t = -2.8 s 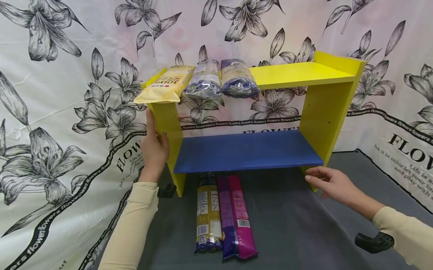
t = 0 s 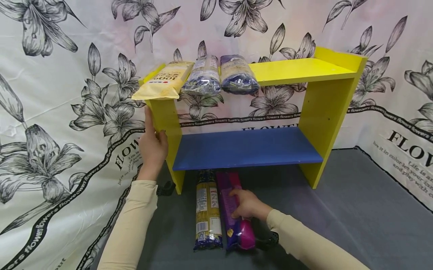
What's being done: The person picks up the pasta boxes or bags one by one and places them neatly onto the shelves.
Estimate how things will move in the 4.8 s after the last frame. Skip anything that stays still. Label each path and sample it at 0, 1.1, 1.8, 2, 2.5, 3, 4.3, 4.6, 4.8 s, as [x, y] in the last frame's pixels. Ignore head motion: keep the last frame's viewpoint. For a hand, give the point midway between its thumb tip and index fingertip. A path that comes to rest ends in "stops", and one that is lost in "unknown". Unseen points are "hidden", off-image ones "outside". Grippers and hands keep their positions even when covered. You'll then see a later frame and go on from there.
pink and purple pasta bag: [235, 210] [272, 231] [309, 228] [322, 221] [364, 182] [364, 113] [288, 66] [287, 68] [285, 70]
right hand: [235, 206] [278, 229] [314, 227] [328, 218] [364, 168] [366, 100] [290, 54] stops

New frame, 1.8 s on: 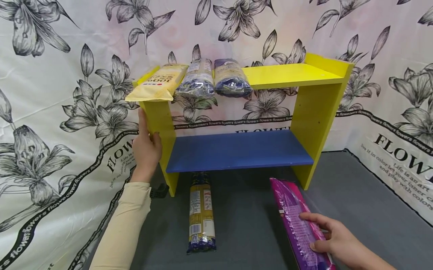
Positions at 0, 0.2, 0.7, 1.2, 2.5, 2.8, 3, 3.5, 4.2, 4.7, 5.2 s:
pink and purple pasta bag: [301, 228] [313, 221] [352, 183] [351, 116] [280, 70] [279, 73] [277, 74] [273, 75] stops
right hand: [305, 227] [318, 218] [351, 169] [353, 104] [282, 59] [283, 60] [284, 58] [282, 54] [277, 74] stops

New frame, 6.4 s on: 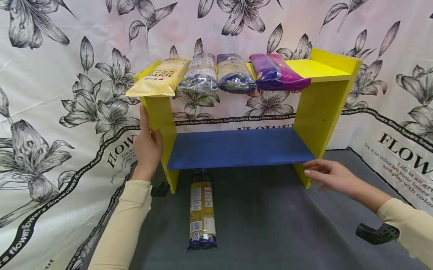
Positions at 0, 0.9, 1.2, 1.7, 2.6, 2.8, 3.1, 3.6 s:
yellow spaghetti bag with blue ends: [202, 208] [202, 208] [202, 208] [202, 208] [202, 209] [205, 208] [217, 215] [252, 230]
right hand: [306, 168] [257, 192] [231, 191] [203, 194] [198, 200] [202, 201] [216, 207] [251, 224]

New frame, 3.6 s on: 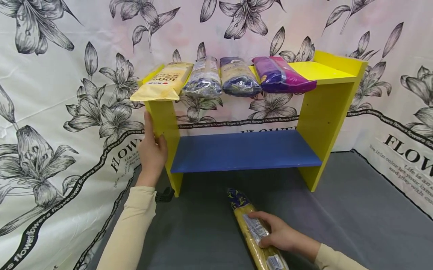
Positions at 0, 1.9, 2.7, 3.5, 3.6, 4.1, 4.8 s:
yellow spaghetti bag with blue ends: [258, 235] [369, 57] [323, 69] [318, 72] [318, 72] [313, 73] [312, 71]
right hand: [256, 228] [365, 44] [334, 51] [333, 56] [332, 56] [328, 82] [326, 79]

